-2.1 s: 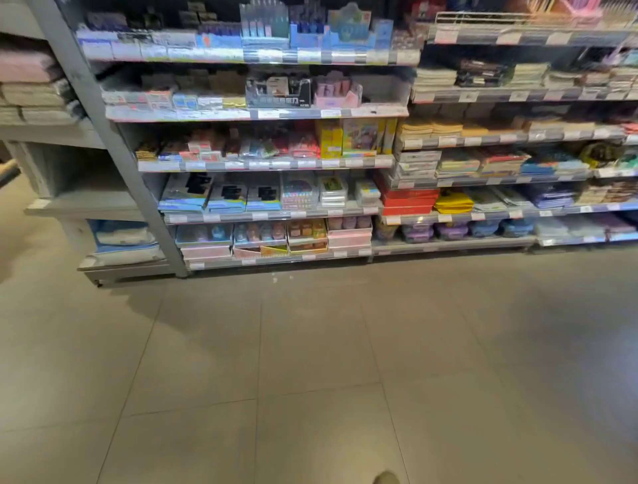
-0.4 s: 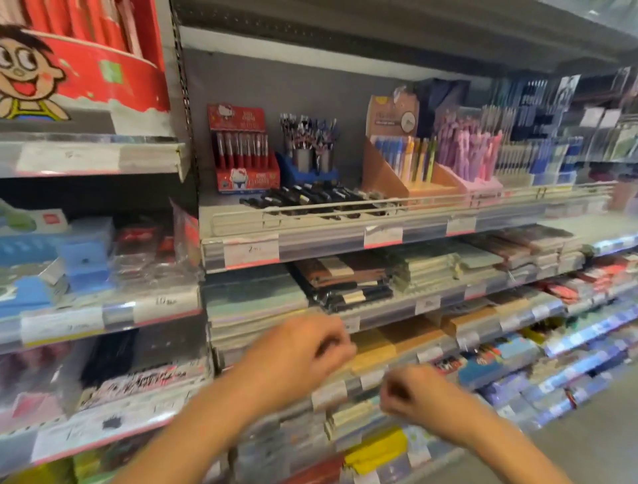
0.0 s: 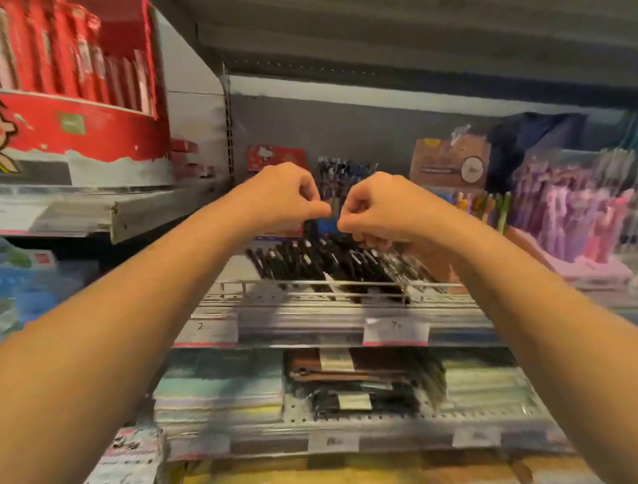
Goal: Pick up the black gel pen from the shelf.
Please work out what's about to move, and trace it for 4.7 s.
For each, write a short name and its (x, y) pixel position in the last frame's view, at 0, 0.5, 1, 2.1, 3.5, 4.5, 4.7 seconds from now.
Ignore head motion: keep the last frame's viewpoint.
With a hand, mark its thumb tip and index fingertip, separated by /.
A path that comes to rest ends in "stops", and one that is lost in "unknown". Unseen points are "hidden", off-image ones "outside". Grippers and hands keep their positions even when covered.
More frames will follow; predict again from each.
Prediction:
bunch of black gel pens: hidden hidden hidden (282, 234) (287, 231) (310, 229) (313, 226)
black gel pen: hidden hidden hidden hidden hidden (378, 245) (335, 230)
left hand: (330, 213)/(316, 216) (301, 254)/(274, 250) (294, 254)/(280, 254) (293, 234)/(294, 243) (301, 211)/(301, 227) (342, 210)/(331, 228) (356, 202)/(350, 222)
right hand: (340, 226)/(346, 231) (322, 243)/(344, 240) (305, 250)/(330, 242) (313, 239)/(324, 252) (349, 258)/(376, 247) (360, 221)/(368, 228) (331, 189)/(340, 203)

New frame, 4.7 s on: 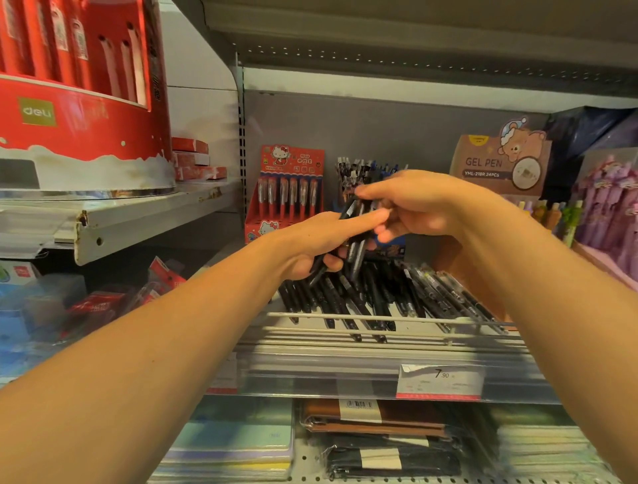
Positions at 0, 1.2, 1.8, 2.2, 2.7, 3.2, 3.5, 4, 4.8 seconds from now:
bunch of black gel pens: (333, 239) (308, 246) (307, 248) (308, 247) (294, 227) (305, 224) (301, 215) (314, 227) (285, 186)
black gel pen: hidden hidden hidden (375, 226) (324, 213) (329, 229) hidden hidden hidden
left hand: (388, 211)/(378, 235) (331, 225)/(329, 236) (332, 229)/(331, 241) (333, 227)/(330, 240) (329, 189)/(328, 214) (335, 202)/(334, 217) (330, 203)/(328, 219) (338, 210)/(340, 225) (314, 179)/(315, 186)
right hand: (355, 196)/(366, 212) (370, 252)/(373, 253) (375, 261)/(383, 257) (368, 226)/(373, 237) (307, 207)/(300, 228) (312, 217)/(314, 254) (350, 246)/(378, 268) (370, 287)/(389, 293) (344, 219)/(352, 216)

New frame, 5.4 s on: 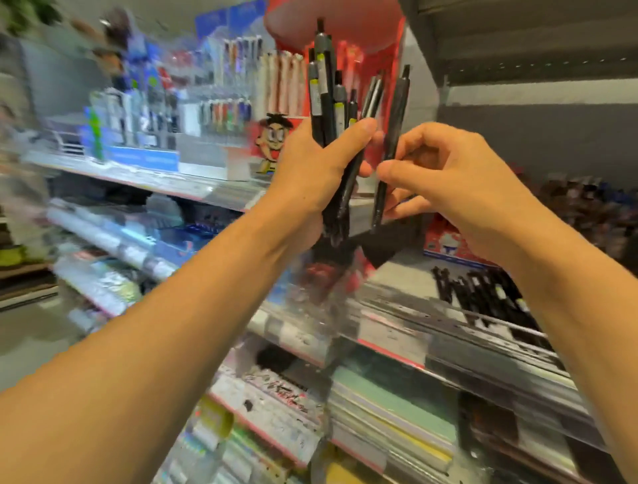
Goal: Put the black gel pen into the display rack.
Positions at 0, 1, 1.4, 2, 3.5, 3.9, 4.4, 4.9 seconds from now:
bunch of black gel pens: (333, 140) outside outside (35, 137) (51, 102) (49, 102) (51, 102) (57, 103)
black gel pen: (391, 147) (16, 154) (30, 131) (68, 116) (101, 101) (105, 105) (109, 116) hidden
left hand: (366, 126)/(365, 135) outside outside (39, 127)/(46, 132) (51, 90)/(56, 91) (51, 91)/(54, 91) (54, 90)/(56, 91) (57, 91)/(64, 93)
right hand: (377, 170)/(391, 164) (21, 170)/(17, 168) (33, 138)/(33, 137) (72, 120)/(67, 118) (101, 100)/(100, 99) (103, 105)/(105, 104) (107, 112)/(113, 111) (100, 115)/(107, 116)

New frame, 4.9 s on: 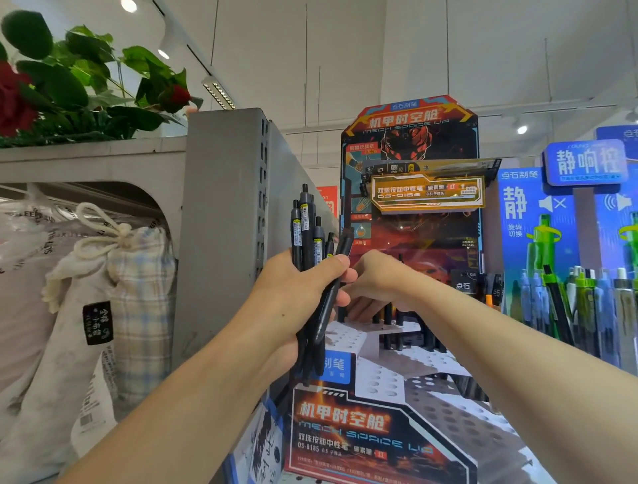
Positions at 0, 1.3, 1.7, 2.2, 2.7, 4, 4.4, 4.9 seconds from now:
bunch of black gel pens: (311, 282) (325, 245) (322, 248) (324, 253) (325, 251) (322, 262) (322, 260) (327, 261)
black gel pen: hidden (366, 271) (354, 274) (351, 289) (351, 300) stops
black gel pen: hidden hidden hidden hidden hidden (344, 271) (360, 253) (377, 271)
left hand: (344, 251)/(341, 255) (346, 232)/(353, 243) (345, 234)/(352, 246) (347, 241)/(341, 244) (349, 233)/(353, 247) (348, 238)/(340, 240) (342, 232)/(342, 238) (347, 236)/(351, 239)
right hand: (344, 294)/(347, 293) (367, 251)/(372, 255) (359, 258)/(358, 258) (346, 281)/(351, 278) (359, 276)/(355, 274) (346, 257)/(346, 254) (366, 235)/(362, 237) (380, 254)/(388, 250)

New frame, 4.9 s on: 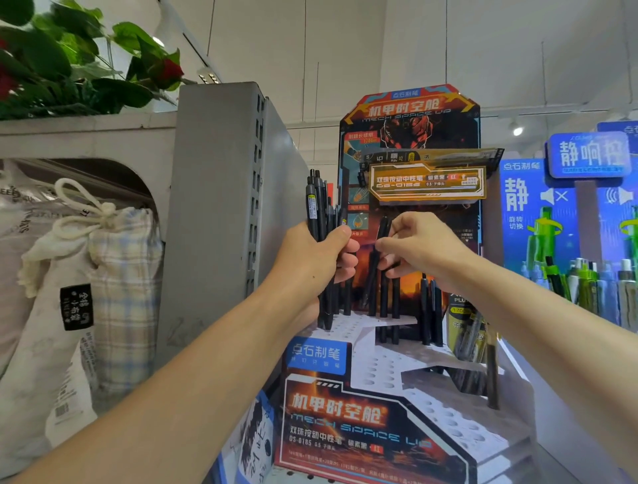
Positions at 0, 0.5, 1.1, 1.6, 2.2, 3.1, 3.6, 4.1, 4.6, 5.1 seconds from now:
bunch of black gel pens: (323, 250) (324, 253) (322, 249) (325, 248) (325, 250) (326, 246) (327, 250) (331, 246) (331, 242) (329, 233)
black gel pen: (375, 261) (364, 273) (358, 286) (360, 288) (360, 288) (360, 288) (360, 288) hidden hidden hidden
black gel pen: hidden hidden hidden hidden (352, 259) (381, 269) (374, 279) stops
left hand: (345, 224)/(349, 227) (346, 230)/(350, 232) (346, 229)/(352, 234) (352, 224)/(349, 226) (355, 225)/(356, 228) (351, 224)/(354, 230) (350, 231)/(354, 239) (355, 226)/(356, 233) (356, 224)/(357, 226) (358, 217)/(357, 215)
right hand: (378, 245)/(386, 241) (364, 269)/(372, 267) (361, 275)/(366, 276) (360, 275)/(370, 281) (350, 215)/(349, 224) (372, 237)/(392, 238) (365, 260)/(379, 265) (364, 260)/(379, 269) (370, 269)/(380, 280) (359, 217)/(355, 236)

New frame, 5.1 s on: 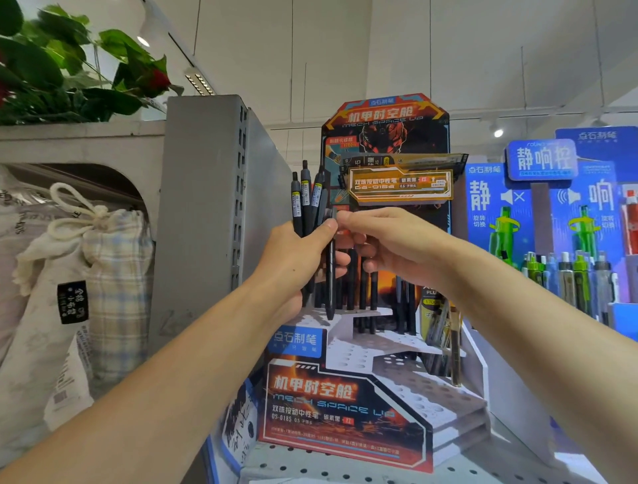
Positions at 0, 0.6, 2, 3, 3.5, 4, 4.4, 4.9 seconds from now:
bunch of black gel pens: (308, 232) (302, 230) (316, 227) (318, 241) (318, 241) (325, 237) stops
black gel pen: (331, 261) (379, 254) (365, 265) (364, 279) stops
black gel pen: hidden hidden hidden hidden (349, 234) (379, 266) (376, 268) (373, 275)
left hand: (334, 216)/(334, 215) (325, 214)/(327, 220) (338, 215)/(337, 216) (337, 225)/(338, 225) (337, 224)/(349, 237) (338, 229)/(348, 236) (338, 228)/(351, 232) (341, 222)/(354, 224)
right hand: (335, 217)/(331, 234) (382, 215)/(380, 219) (361, 230)/(365, 229) (358, 251)/(374, 271) (355, 204)/(353, 214) (370, 230)/(382, 233) (365, 239)/(379, 246) (364, 253)/(378, 259)

